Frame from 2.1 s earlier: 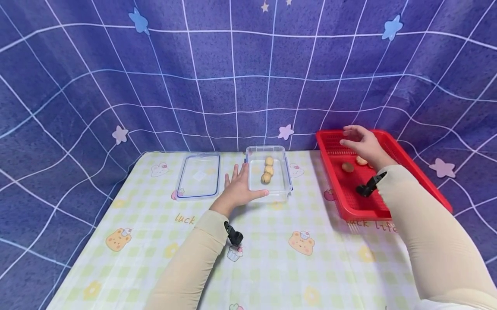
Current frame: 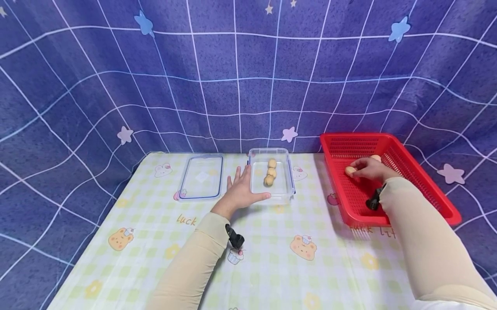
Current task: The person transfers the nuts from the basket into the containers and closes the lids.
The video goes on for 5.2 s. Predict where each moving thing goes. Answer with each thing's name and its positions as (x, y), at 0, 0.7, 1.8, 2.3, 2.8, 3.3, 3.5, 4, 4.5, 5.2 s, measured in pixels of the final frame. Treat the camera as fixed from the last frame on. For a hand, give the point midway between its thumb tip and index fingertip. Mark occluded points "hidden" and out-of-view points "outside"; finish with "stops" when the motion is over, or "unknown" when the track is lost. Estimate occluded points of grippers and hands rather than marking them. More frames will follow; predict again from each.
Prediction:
walnut: (350, 171) (343, 171) (339, 150) (329, 141) (321, 136) (303, 138) (299, 140) (290, 145) (286, 150) (280, 156)
right hand: (346, 172) (339, 173) (332, 151) (324, 141) (315, 138) (297, 140) (293, 141) (285, 146) (280, 152) (276, 158)

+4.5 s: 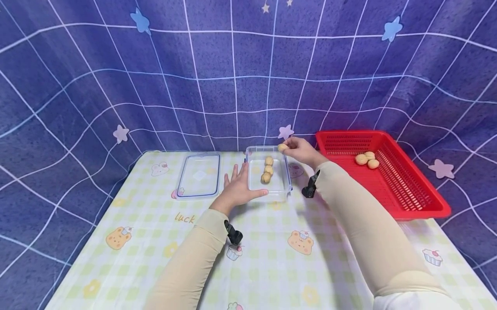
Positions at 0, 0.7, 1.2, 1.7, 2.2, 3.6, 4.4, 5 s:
walnut: (283, 148) (277, 154) (276, 166) stops
right hand: (277, 149) (273, 155) (274, 154) (280, 142) (308, 128) (355, 137) (357, 151) (354, 158)

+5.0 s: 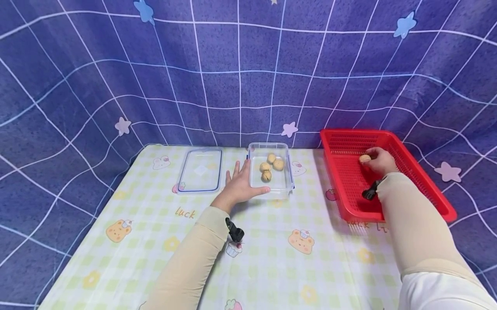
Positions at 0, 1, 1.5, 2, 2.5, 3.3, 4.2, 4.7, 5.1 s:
walnut: (365, 159) (364, 155) (362, 148) (353, 141) (345, 136) (332, 134) (315, 132) (303, 132) (298, 132)
right hand: (359, 158) (358, 156) (354, 147) (345, 141) (338, 136) (325, 132) (308, 132) (297, 132) (290, 132)

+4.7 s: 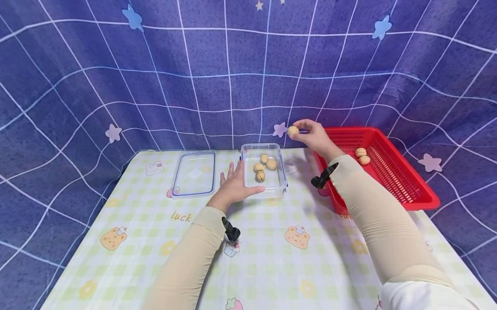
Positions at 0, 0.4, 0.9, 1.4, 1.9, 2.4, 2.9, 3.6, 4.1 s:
walnut: (293, 131) (288, 132) (278, 138) (273, 143) (274, 151) (275, 158) (274, 161) (269, 170) (269, 170)
right hand: (287, 131) (281, 132) (273, 138) (267, 143) (267, 150) (268, 157) (268, 160) (275, 132) (304, 98)

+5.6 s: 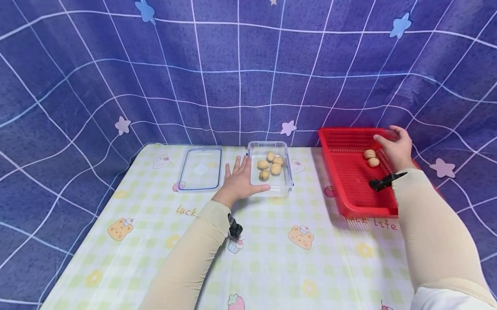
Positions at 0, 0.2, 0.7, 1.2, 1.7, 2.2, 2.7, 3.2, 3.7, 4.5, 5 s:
walnut: (374, 162) (374, 162) (374, 162) (373, 161) (372, 160) (371, 152) (370, 145) (359, 133) (336, 124) (305, 125) (291, 129)
right hand: (376, 131) (377, 137) (371, 146) (367, 154) (366, 159) (367, 153) (365, 143) (352, 132) (329, 123) (298, 123) (283, 128)

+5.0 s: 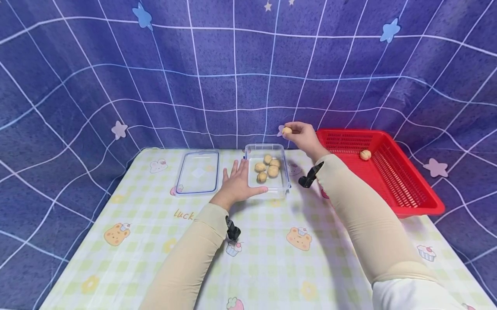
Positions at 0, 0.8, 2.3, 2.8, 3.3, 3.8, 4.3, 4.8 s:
walnut: (287, 131) (270, 139) (253, 179) stops
right hand: (279, 131) (262, 139) (256, 139) (294, 117) (340, 117) (358, 131) (364, 145) (360, 150)

